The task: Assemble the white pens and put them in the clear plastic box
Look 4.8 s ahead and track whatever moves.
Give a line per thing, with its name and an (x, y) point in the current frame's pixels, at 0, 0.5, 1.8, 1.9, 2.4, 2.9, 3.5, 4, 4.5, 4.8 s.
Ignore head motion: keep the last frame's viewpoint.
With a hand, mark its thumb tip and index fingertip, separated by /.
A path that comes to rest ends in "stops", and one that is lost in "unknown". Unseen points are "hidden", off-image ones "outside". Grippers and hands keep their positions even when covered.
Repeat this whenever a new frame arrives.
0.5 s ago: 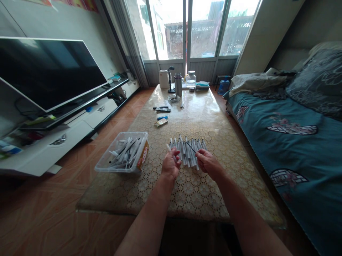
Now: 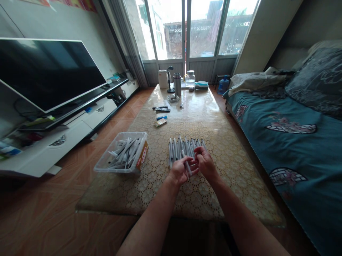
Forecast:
white pen: (186, 164) (188, 163) (125, 148) hidden hidden hidden hidden hidden hidden hidden
white pen: (205, 146) (205, 146) (205, 146) (205, 146) (207, 150) (211, 147) (188, 162) (186, 163) (187, 166) (187, 166)
left hand: (187, 157)/(190, 158) (190, 156)/(192, 155) (128, 145)/(123, 141) (131, 145)/(127, 139) (195, 164)/(194, 161) (193, 156)/(193, 155) (187, 152)/(192, 157) (182, 152)/(187, 158) stops
right hand: (197, 157)/(193, 154) (192, 154)/(189, 156) (217, 145)/(217, 147) (216, 148)/(215, 149) (210, 155)/(209, 157) (209, 158)/(208, 155) (188, 161)/(189, 164) (184, 160)/(183, 163) (183, 164)/(188, 168) (184, 163)/(186, 166)

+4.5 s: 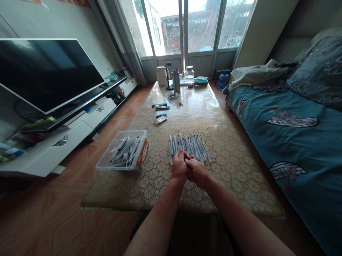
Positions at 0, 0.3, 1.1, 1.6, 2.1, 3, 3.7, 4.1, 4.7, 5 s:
white pen: (185, 161) (186, 161) (183, 162) (179, 162) (186, 164) (179, 151) (179, 152) stops
left hand: (182, 149)/(185, 155) (183, 149)/(186, 156) (183, 149)/(184, 156) (178, 146)/(179, 152) (191, 156)/(191, 154) (183, 148)/(183, 151) (183, 148)/(183, 152) stops
right hand: (183, 160)/(188, 164) (184, 159)/(186, 162) (182, 161)/(186, 165) (181, 164)/(180, 165) (197, 151)/(197, 153) (193, 152)/(195, 162) (191, 155)/(192, 162) (190, 155)/(191, 163) (189, 155)/(190, 159) (186, 157)/(189, 161)

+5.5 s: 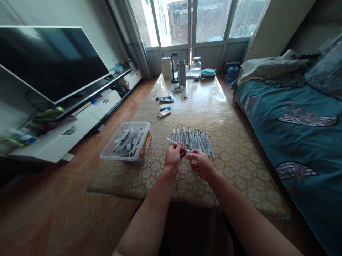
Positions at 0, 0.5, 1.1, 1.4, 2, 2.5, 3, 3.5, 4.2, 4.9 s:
white pen: (178, 145) (170, 144) (181, 150) (188, 159) (191, 158) (137, 128) hidden hidden hidden hidden
white pen: hidden hidden hidden hidden hidden (209, 145) (209, 145) (209, 143) (212, 142) (192, 152)
thin black pen refill: hidden (183, 157) (186, 156) (200, 146) hidden hidden hidden hidden hidden hidden
left hand: (183, 142)/(182, 146) (173, 141)/(170, 140) (188, 145)/(188, 145) (188, 148)/(190, 147) (187, 149)/(190, 147) (145, 131)/(146, 128) (138, 135)/(138, 128) (198, 153)/(198, 150) (194, 144)/(195, 144) (193, 143)/(194, 146)
right hand: (189, 153)/(191, 154) (188, 163)/(191, 165) (189, 158)/(191, 160) (202, 143)/(201, 145) (210, 139)/(200, 142) (212, 139)/(212, 138) (215, 144)/(213, 144) (213, 153)/(212, 150) (214, 151)/(216, 151) (191, 152)/(191, 155)

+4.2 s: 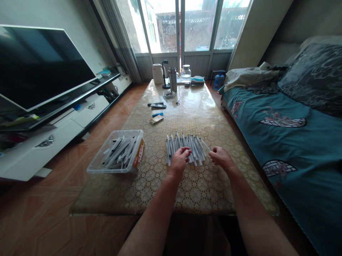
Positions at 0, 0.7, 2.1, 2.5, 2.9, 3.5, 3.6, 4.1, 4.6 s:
white pen: (206, 147) (187, 159) (189, 164) (186, 166) (186, 153) (178, 152) (177, 151) stops
left hand: (189, 150)/(190, 150) (188, 149)/(189, 152) (193, 159)/(194, 159) (192, 161)/(195, 159) (190, 153)/(190, 150) (179, 150)/(180, 151) (178, 149)/(179, 150) stops
right hand: (209, 155)/(210, 156) (186, 159)/(187, 162) (197, 149)/(200, 159) (196, 150)/(203, 162) (198, 148)/(202, 158) (190, 151)/(193, 157) (189, 152)/(192, 153) (188, 151)/(190, 151) (188, 149)/(188, 152)

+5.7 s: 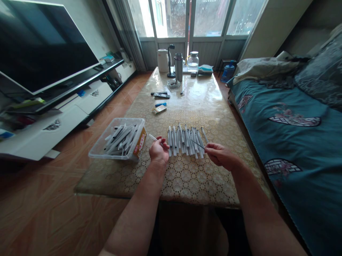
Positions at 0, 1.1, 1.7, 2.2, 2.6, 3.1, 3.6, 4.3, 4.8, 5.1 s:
white pen: (157, 141) (188, 157) (180, 157) hidden hidden hidden hidden hidden hidden hidden
white pen: (205, 136) (205, 136) (205, 136) (210, 140) (209, 133) (195, 151) (195, 155) (195, 156) (196, 156) (198, 156)
left hand: (163, 140)/(163, 138) (187, 148)/(189, 147) (184, 148)/(182, 146) unknown
right hand: (203, 150)/(206, 152) (205, 137)/(193, 141) (211, 145)/(207, 142) (211, 148)/(210, 143) (209, 147)/(205, 142) (190, 151)/(189, 155) stops

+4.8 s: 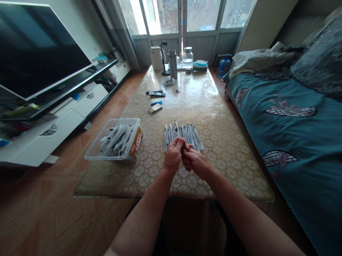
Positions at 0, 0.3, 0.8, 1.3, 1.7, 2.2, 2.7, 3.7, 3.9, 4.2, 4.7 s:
white pen: (183, 150) (185, 150) (183, 152) (180, 152) (181, 151) (183, 142) (176, 143) (174, 142) stops
left hand: (184, 138)/(184, 144) (185, 138)/(186, 145) (184, 140)/(184, 145) (181, 139)/(181, 145) (185, 141)/(186, 143) (187, 147)/(186, 141) (180, 141)/(179, 142) (178, 140)/(178, 142) stops
right hand: (183, 149)/(186, 154) (184, 148)/(186, 153) (182, 149)/(186, 154) (180, 149)/(180, 155) (194, 144)/(192, 150) (196, 141)/(199, 143) (189, 144)/(193, 153) (187, 146)/(189, 151) (188, 145)/(187, 150) (185, 148)/(187, 151) (187, 143)/(186, 150)

